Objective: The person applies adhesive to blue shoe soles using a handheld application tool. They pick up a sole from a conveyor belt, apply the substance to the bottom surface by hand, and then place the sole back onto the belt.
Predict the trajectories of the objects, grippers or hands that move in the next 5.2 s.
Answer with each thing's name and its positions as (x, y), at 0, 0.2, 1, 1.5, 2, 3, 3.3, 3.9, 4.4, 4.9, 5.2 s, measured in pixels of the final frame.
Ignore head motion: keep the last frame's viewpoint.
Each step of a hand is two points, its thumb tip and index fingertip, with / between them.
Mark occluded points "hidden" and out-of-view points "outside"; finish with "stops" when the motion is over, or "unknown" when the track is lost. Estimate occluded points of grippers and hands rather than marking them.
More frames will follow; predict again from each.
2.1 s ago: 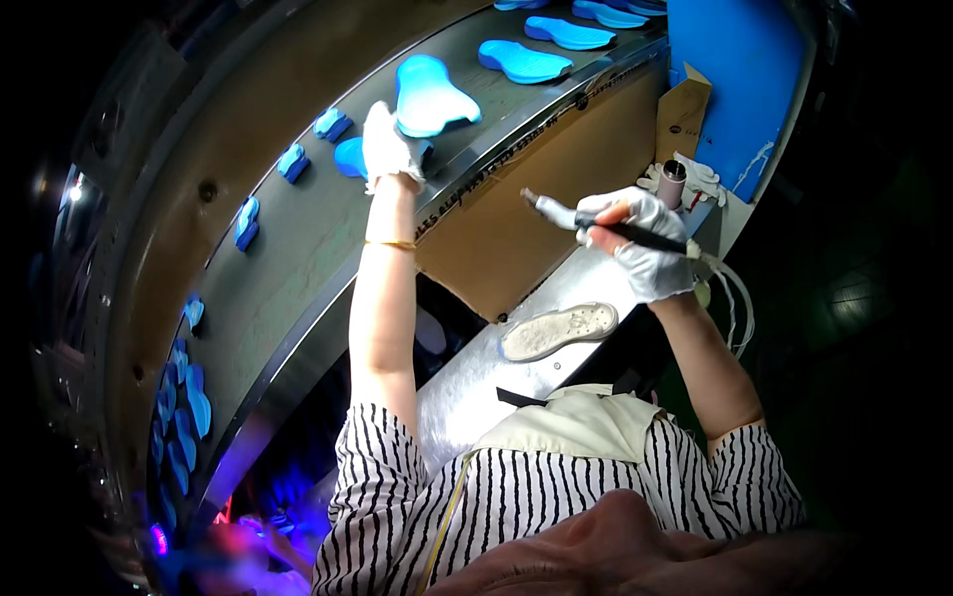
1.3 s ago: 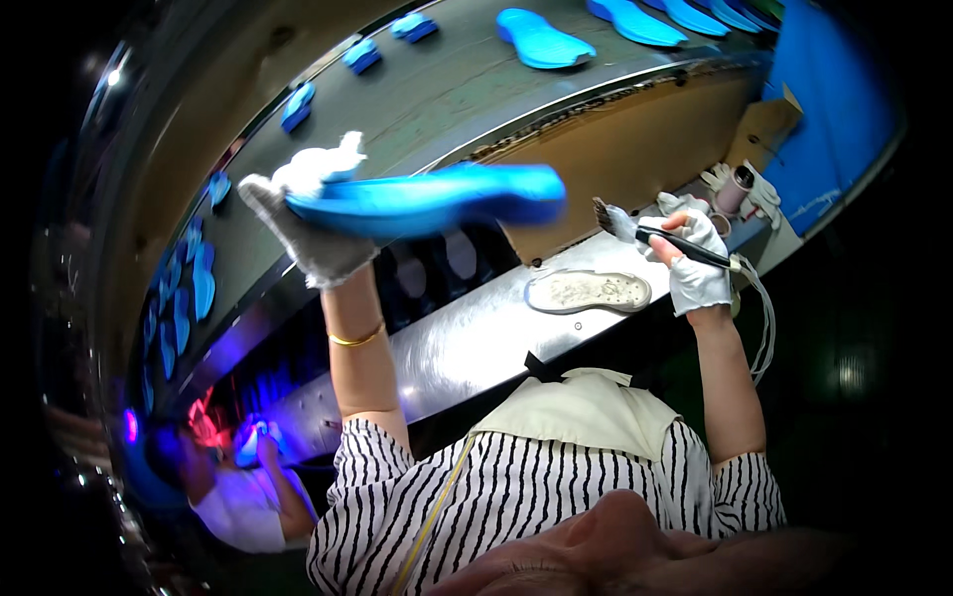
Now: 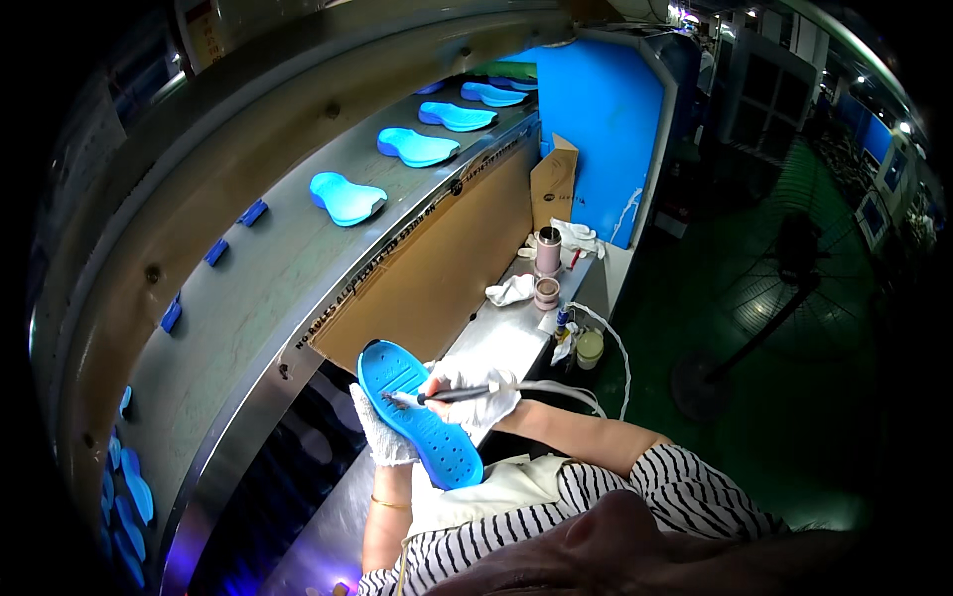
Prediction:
blue shoe sole: (420, 416) (420, 421) (359, 382) (354, 363) (399, 347) (338, 346) (408, 414) (422, 391) (399, 385) (384, 352) (378, 343)
black adhesive brush with hose: (447, 395) (454, 426) (453, 409) (451, 401) (455, 402) (462, 361) (465, 362) (441, 393) (455, 388) (454, 409) (456, 411)
left hand: (349, 387)/(392, 363) (352, 389)/(400, 367) (315, 402)/(380, 349) (306, 395)/(380, 329) (371, 338)/(404, 331) (275, 357)/(331, 317) (371, 387)/(408, 374) (367, 373)/(416, 350) (339, 374)/(391, 340) (340, 374)/(395, 335) (335, 377)/(384, 331)
right hand: (429, 406)/(428, 396) (436, 437)/(435, 425) (440, 422)/(438, 417) (443, 416)/(443, 405) (451, 421)/(444, 417) (456, 374)/(458, 365) (452, 370)/(456, 360) (430, 397)/(424, 381) (442, 397)/(439, 388) (443, 418)/(443, 412) (445, 421)/(447, 417)

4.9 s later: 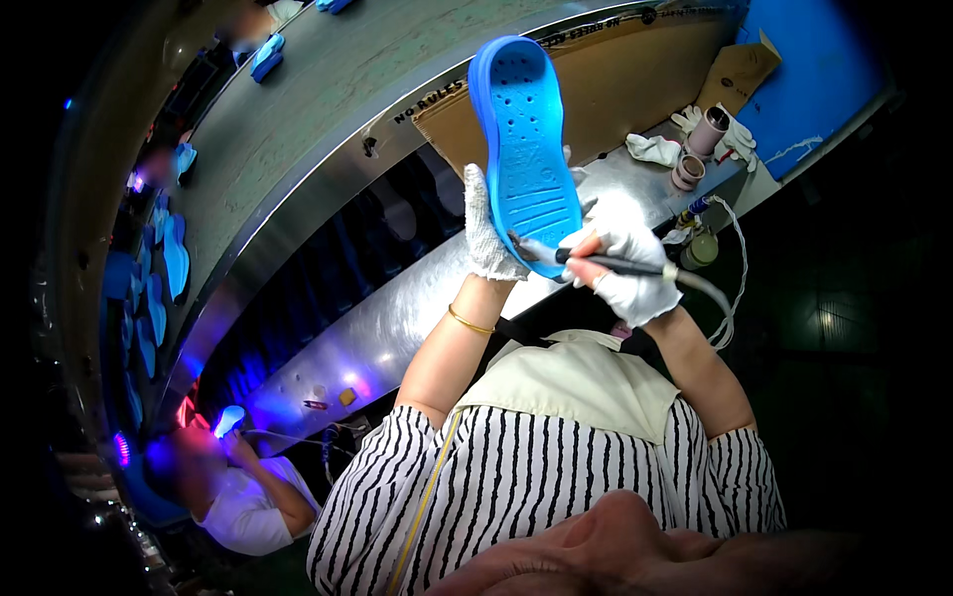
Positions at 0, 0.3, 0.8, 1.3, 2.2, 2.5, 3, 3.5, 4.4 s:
blue shoe sole: (526, 156) (523, 144) (528, 137) (563, 141) (592, 209) (561, 156) (557, 173) (560, 191) (546, 184)
black adhesive brush with hose: (593, 261) (592, 263) (607, 251) (607, 245) (653, 238) (610, 269) (611, 252) (657, 153) (630, 245)
left hand: (460, 167)/(544, 142) (454, 169)/(533, 133) (453, 152)/(541, 130) (493, 130)/(545, 139) (574, 163)/(589, 186) (510, 143)/(580, 147) (508, 171)/(571, 162) (509, 182)/(580, 174) (488, 179)/(553, 170)
right hand: (574, 265)/(578, 258) (573, 269)/(579, 265) (591, 266)/(593, 257) (590, 260)/(595, 249) (638, 257)/(643, 251) (584, 280)/(585, 271) (578, 262)/(583, 258) (634, 136)/(637, 140) (614, 266)/(615, 248)

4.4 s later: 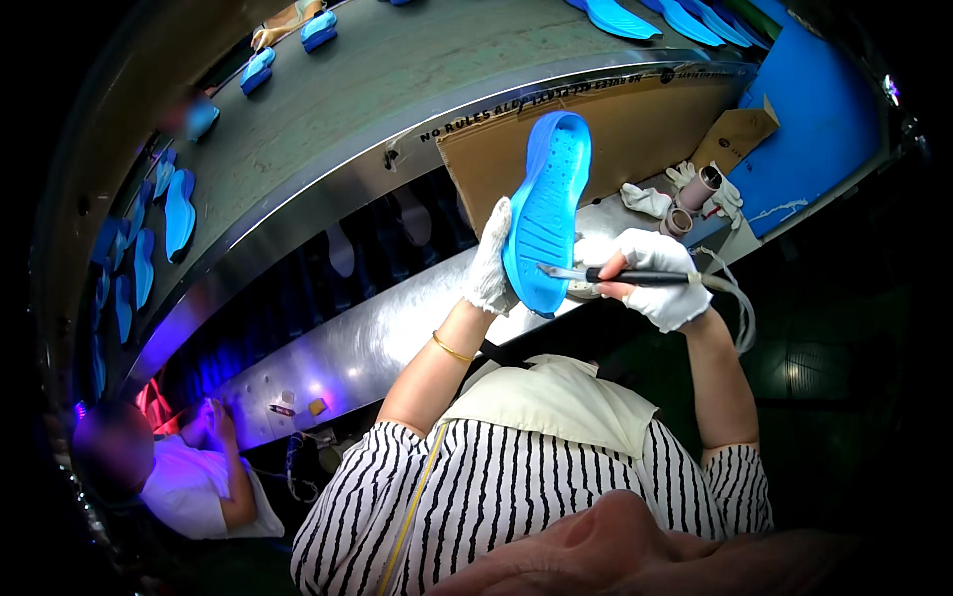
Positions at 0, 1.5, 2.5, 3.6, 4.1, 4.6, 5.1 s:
blue shoe sole: (546, 213) (511, 23) (536, 25) stops
blue shoe sole: (179, 213) (179, 213) (179, 222) (525, 287) (541, 275) (525, 290) (506, 234)
black adhesive brush with hose: (621, 276) (714, 270) (604, 246) (586, 232) (580, 252) (578, 307) (572, 305)
left hand: (497, 199)/(556, 201) (500, 47)/(487, 35) (213, 233)/(205, 226) (451, 221)/(518, 203) (477, 209)/(538, 210) (457, 223)/(545, 230) (437, 229)/(540, 209)
right hand: (604, 294)/(608, 277) (708, 265)/(717, 258) (592, 248)/(599, 237) (570, 233)/(583, 221) (560, 252)/(573, 242) (556, 314)/(563, 305) (551, 306)/(556, 300)

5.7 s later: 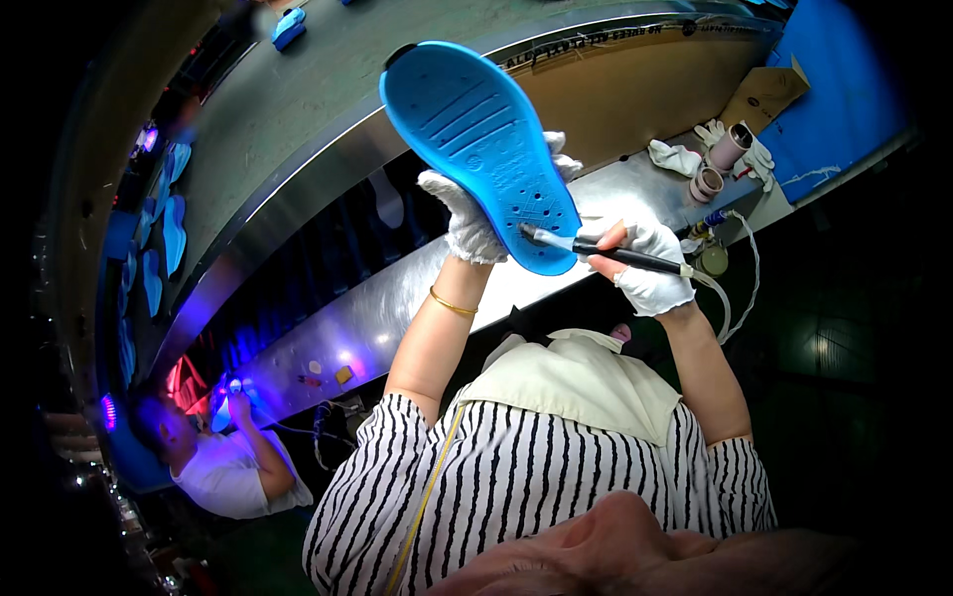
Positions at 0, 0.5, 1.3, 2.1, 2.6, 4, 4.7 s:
blue shoe sole: (488, 156) (569, 172) (572, 194) (596, 242) (599, 224) (576, 142) (606, 142)
black adhesive brush with hose: (608, 252) (614, 259) (635, 240) (682, 205) (639, 238) (638, 259) (648, 276)
left hand: (413, 185)/(532, 122) (530, 135)/(589, 156) (570, 133)/(575, 147) (569, 203)/(615, 204) (552, 175)/(601, 179) (502, 156)/(582, 130) (527, 129)/(606, 136)
right hand: (590, 265)/(600, 251) (599, 278)/(601, 270) (623, 256)/(624, 255) (660, 196)/(674, 190) (616, 232)/(631, 214) (615, 265)/(623, 254) (634, 286)/(639, 274)

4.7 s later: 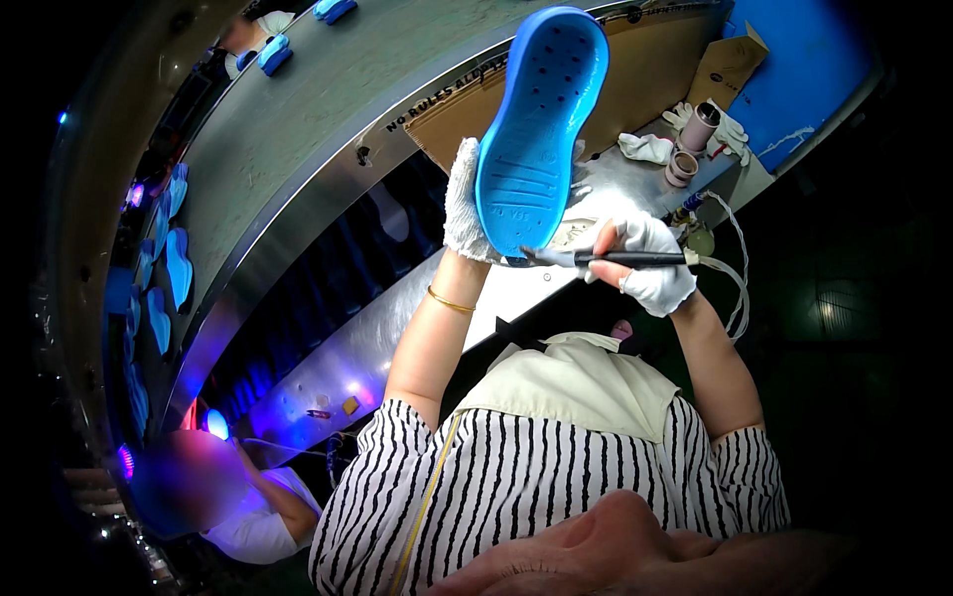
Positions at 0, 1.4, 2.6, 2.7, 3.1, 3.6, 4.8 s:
blue shoe sole: (538, 134) (550, 166) (563, 190) (542, 189) (486, 83) outside outside
blue shoe sole: (179, 268) (179, 268) (179, 268) (179, 268) (179, 268) (179, 268) (229, 239)
black adhesive brush with hose: (608, 258) (588, 271) (612, 173) (609, 181) (661, 190) (624, 226) (593, 219)
left hand: (469, 137)/(549, 130) (490, 159)/(564, 154) (492, 182)/(558, 172) (479, 182)/(541, 172) (425, 75)/(515, 64) (336, 86)/(352, 70) (128, 323)/(151, 296)
right hand: (594, 270)/(597, 257) (561, 280)/(559, 269) (581, 169)/(587, 167) (578, 191)/(585, 176) (642, 194)/(646, 186) (602, 236)/(609, 223) (575, 231)/(580, 220)

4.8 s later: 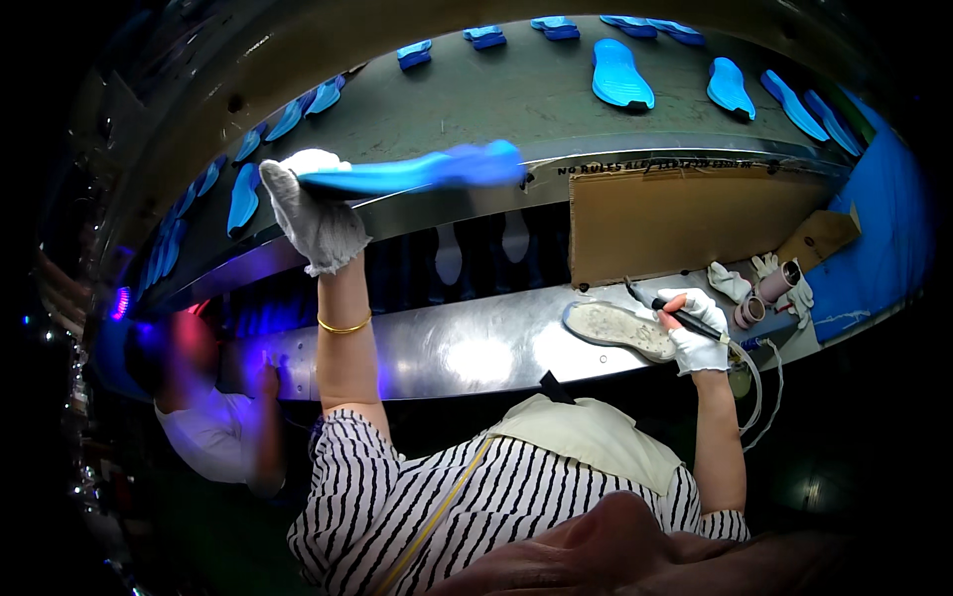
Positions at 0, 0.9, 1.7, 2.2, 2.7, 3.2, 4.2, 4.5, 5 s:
blue shoe sole: (410, 173) (635, 333) (610, 341) (625, 293) (599, 250) (647, 269) (637, 283) (622, 220) (641, 329)
black adhesive brush with hose: (677, 314) (681, 304) (655, 367) (669, 354) (664, 355) (661, 359) (676, 339) (714, 331) (718, 317)
left hand: (272, 171)/(314, 166) (594, 263)/(647, 276) (581, 259)/(639, 287) (569, 264)/(655, 282) (532, 237)/(634, 216) (600, 249)/(673, 261) (659, 229)/(661, 250) (567, 174)/(630, 192) (626, 288)/(661, 303)
right hand: (660, 318)/(668, 311) (663, 296)/(676, 290) (635, 370)/(644, 360) (652, 359)/(661, 353) (652, 363)/(658, 358) (652, 372)/(655, 362) (667, 350)/(669, 349) (695, 341)/(702, 336) (694, 310)/(709, 305)

